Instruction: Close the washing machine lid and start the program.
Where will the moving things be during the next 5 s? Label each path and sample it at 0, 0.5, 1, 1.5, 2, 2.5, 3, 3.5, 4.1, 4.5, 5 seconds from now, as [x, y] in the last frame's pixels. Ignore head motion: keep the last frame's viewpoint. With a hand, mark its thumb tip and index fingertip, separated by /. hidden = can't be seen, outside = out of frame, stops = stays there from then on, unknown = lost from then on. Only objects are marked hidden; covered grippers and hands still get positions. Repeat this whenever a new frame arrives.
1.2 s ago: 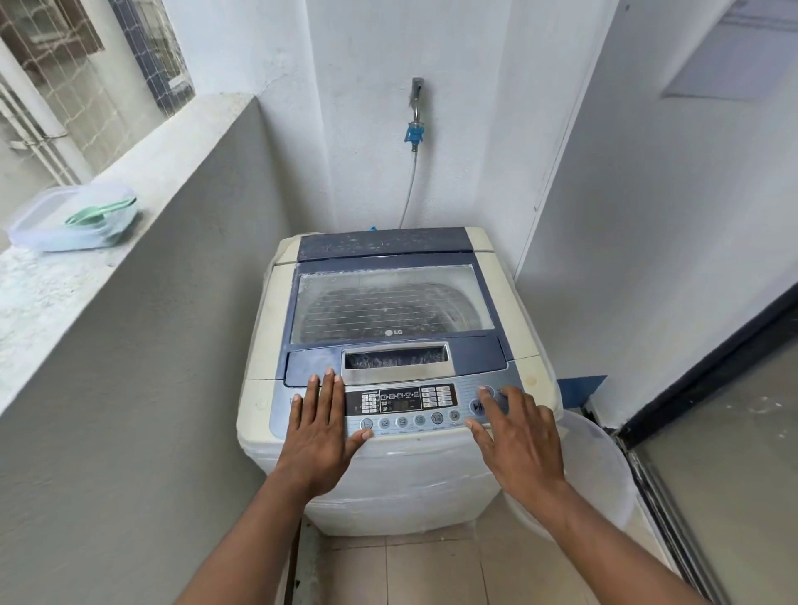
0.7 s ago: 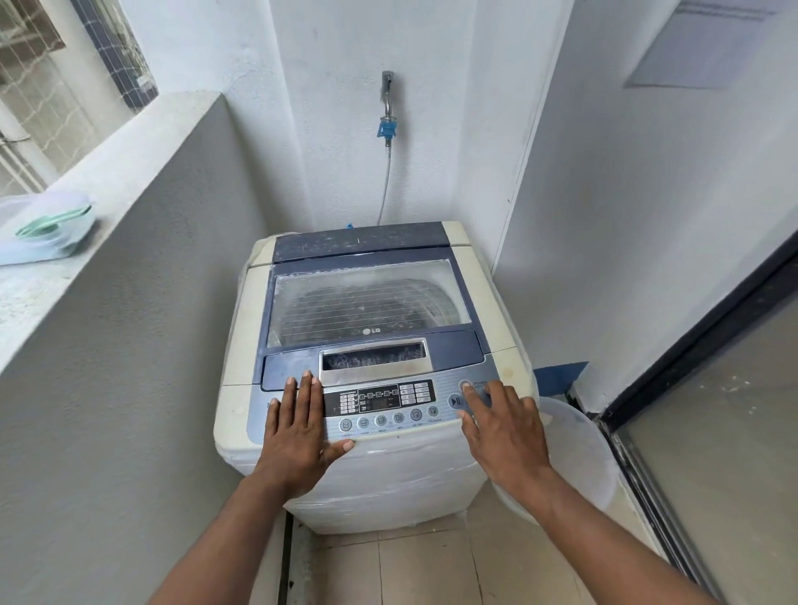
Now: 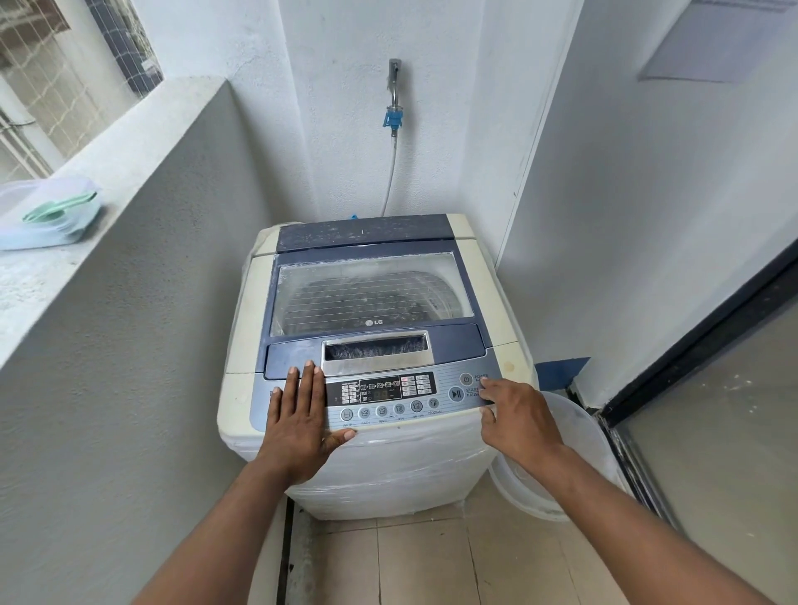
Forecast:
left hand: [354, 427]/[314, 372] [350, 427]/[310, 371] [354, 427]/[316, 370] [352, 426]/[314, 371] [347, 424]/[315, 371] [345, 418]/[315, 370] [355, 427]/[315, 366] [391, 417]/[366, 354] [390, 417]/[370, 357] stops
right hand: [486, 419]/[484, 397] [478, 421]/[479, 397] [421, 453]/[418, 405] [368, 461]/[353, 410] [359, 446]/[349, 401] [355, 435]/[345, 436] [378, 417]/[382, 384] [379, 409]/[384, 360] stops

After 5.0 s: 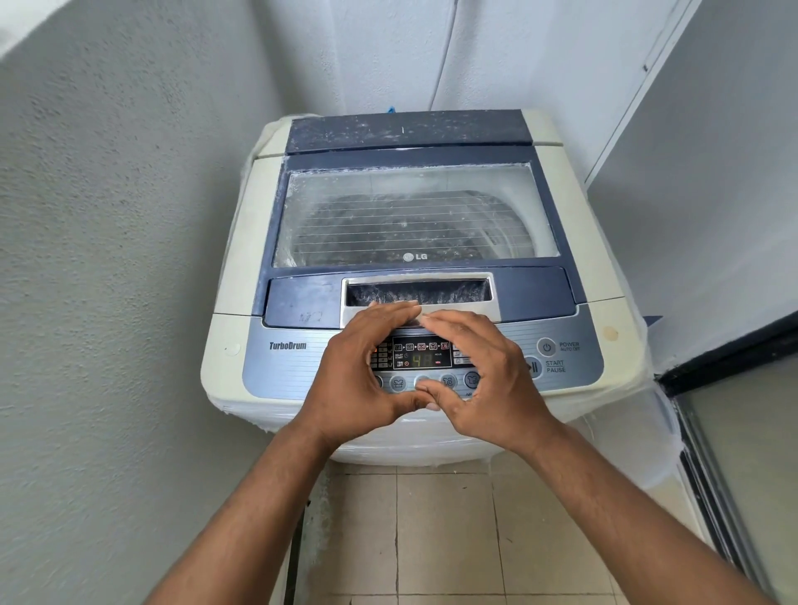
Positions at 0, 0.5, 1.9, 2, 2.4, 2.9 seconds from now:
left hand: [438, 397]/[414, 307] [388, 395]/[330, 298] [377, 408]/[319, 303] [377, 408]/[319, 304] [375, 407]/[318, 303] [377, 426]/[322, 318]
right hand: [420, 385]/[428, 318] [476, 400]/[486, 346] [565, 406]/[548, 393] [560, 402]/[557, 399] [537, 449]/[538, 379] [515, 414]/[535, 347]

